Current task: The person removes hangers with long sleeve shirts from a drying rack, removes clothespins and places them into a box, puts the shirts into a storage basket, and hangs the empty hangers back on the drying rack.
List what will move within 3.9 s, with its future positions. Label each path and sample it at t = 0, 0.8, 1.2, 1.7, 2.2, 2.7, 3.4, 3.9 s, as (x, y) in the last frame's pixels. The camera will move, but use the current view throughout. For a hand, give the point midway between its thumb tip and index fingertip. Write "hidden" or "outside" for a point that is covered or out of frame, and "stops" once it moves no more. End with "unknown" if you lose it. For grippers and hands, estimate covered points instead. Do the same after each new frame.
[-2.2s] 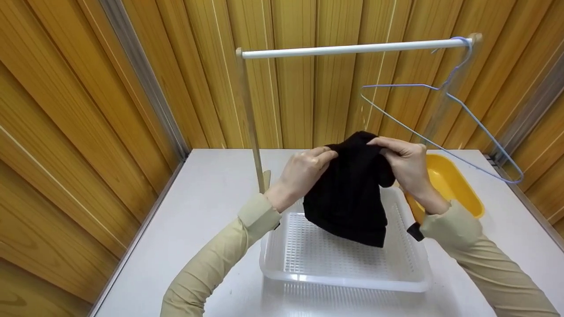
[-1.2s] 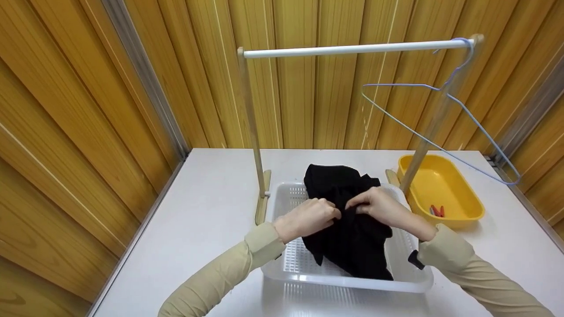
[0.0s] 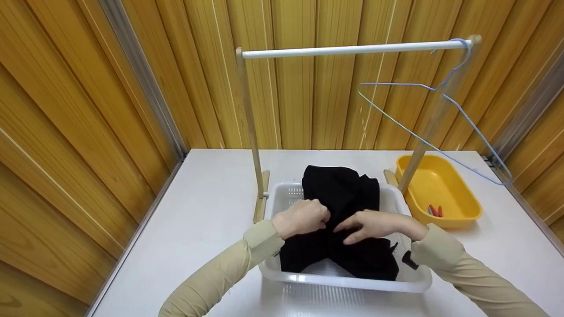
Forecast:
black long sleeve shirt: (339, 223) (338, 224) (338, 224) (337, 224) (338, 224) (338, 225) (341, 218) (343, 209)
left hand: (328, 227) (330, 180) (330, 180) (330, 185) (324, 184) (323, 183) (326, 171) (334, 162)
right hand: (346, 236) (349, 182) (350, 183) (351, 185) (352, 187) (357, 182) (360, 165) (365, 150)

